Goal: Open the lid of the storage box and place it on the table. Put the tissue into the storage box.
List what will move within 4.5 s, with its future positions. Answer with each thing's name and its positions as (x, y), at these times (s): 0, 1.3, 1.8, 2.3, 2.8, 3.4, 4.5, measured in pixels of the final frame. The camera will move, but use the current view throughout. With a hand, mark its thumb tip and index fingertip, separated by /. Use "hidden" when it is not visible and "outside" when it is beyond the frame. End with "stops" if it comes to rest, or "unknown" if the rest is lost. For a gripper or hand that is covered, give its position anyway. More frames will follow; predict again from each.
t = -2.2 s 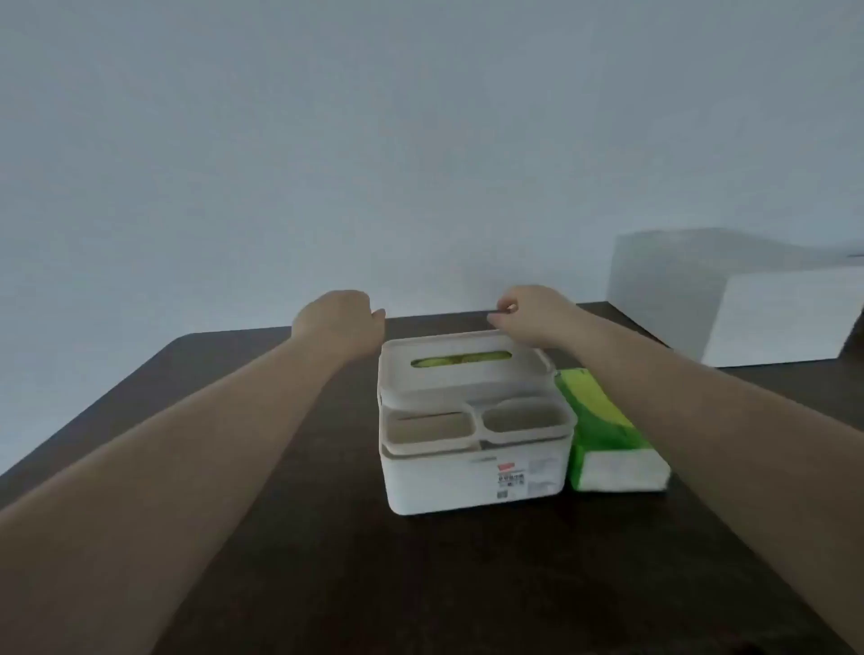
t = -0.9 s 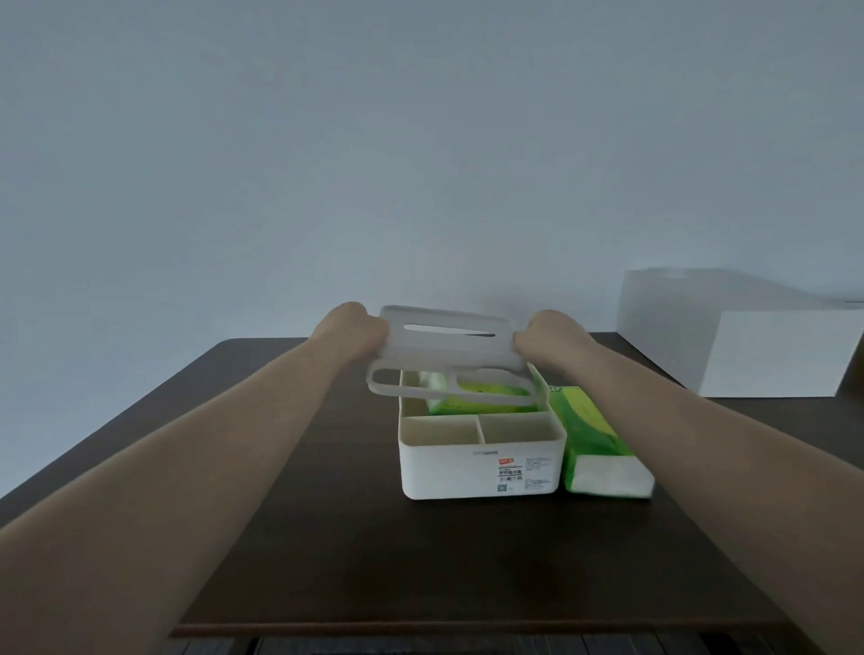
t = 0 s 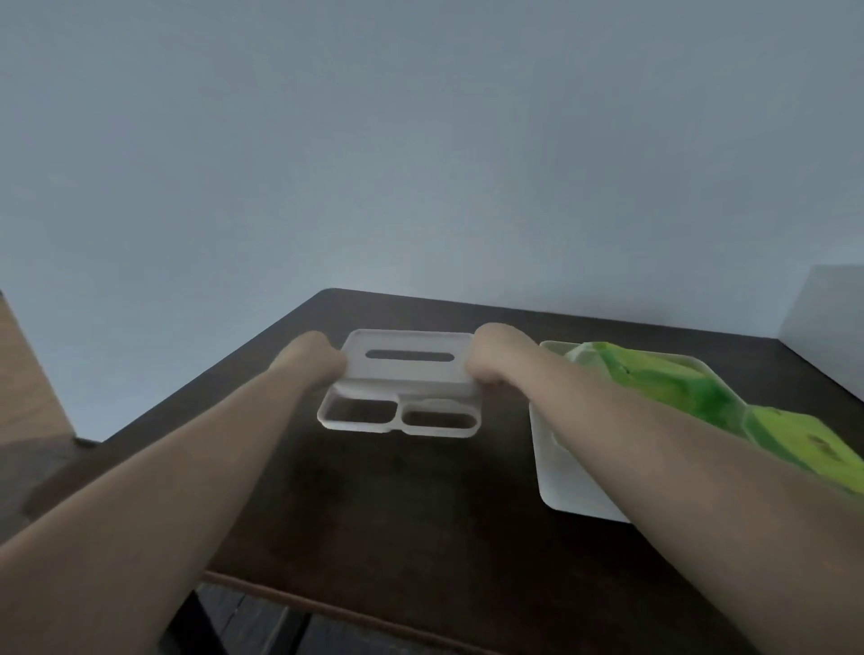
white slotted lid: (404, 380) (518, 428) stops
crumpled green tissue pack: (651, 382) (651, 382) (667, 393) (674, 337) (582, 312) (553, 337) (605, 340)
full green tissue pack: (807, 448) (807, 448) (847, 501) (838, 505) (818, 387) (684, 341) (638, 386)
left hand: (330, 359)/(327, 371) (528, 331)/(515, 353) (606, 367)/(588, 380) (588, 292)/(595, 297) (522, 293)/(525, 304) (522, 353)/(518, 359) (396, 322)/(386, 341)
right hand: (489, 372)/(493, 381) (621, 302)/(636, 328) (743, 419)/(767, 405) (727, 467)/(747, 404) (754, 373)/(782, 303) (644, 365)/(600, 280) (517, 314)/(513, 298)

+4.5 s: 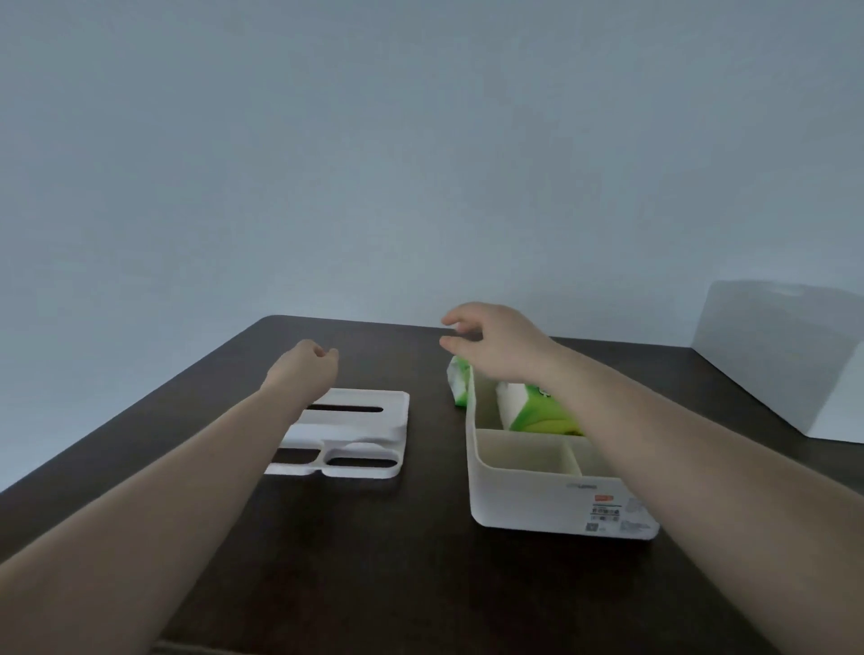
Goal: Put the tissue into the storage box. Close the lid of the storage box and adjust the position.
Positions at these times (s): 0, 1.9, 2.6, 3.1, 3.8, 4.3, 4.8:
white slotted lid: (340, 428) (573, 396) (575, 419) (571, 416) (566, 413) (570, 418) (570, 418)
left hand: (329, 349)/(321, 369) (462, 348)/(469, 351) (457, 374)/(467, 373) unknown
right hand: (441, 337)/(440, 321) (627, 380)/(629, 386) (640, 398)/(636, 404) unknown

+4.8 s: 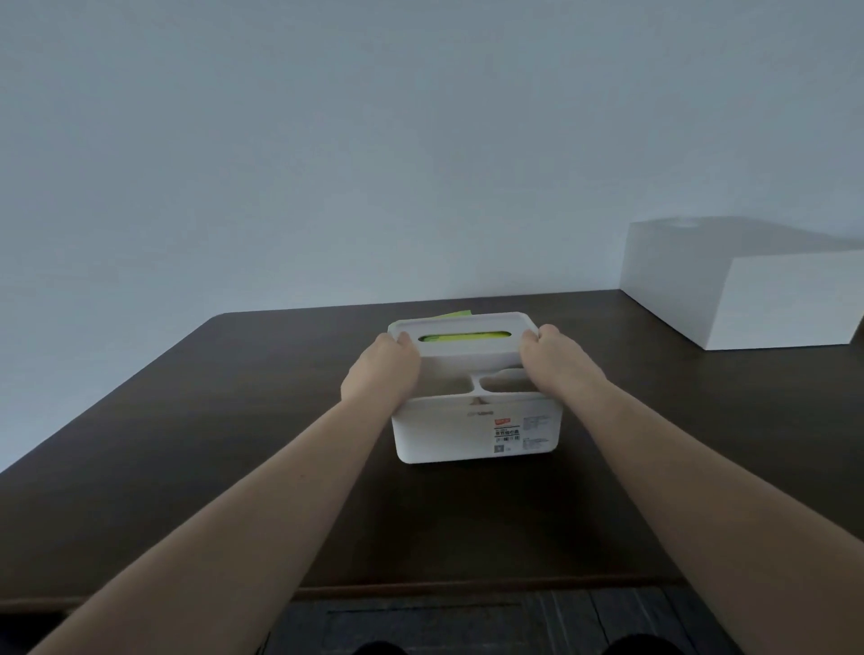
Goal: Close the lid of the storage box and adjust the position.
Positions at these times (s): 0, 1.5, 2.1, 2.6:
white slotted lid: (470, 358) (480, 352) (561, 303) (585, 276)
white storage box: (477, 409) (486, 401) (567, 338) (589, 302)
full green tissue pack: (466, 338) (495, 332) (576, 277) (591, 257)
left hand: (397, 335)/(390, 350) (456, 437)/(443, 384) (548, 361)/(524, 322) (567, 324)/(546, 281)
right hand: (530, 330)/(530, 343) (533, 429)/(526, 382) (601, 360)/(604, 318) (620, 324)/(626, 287)

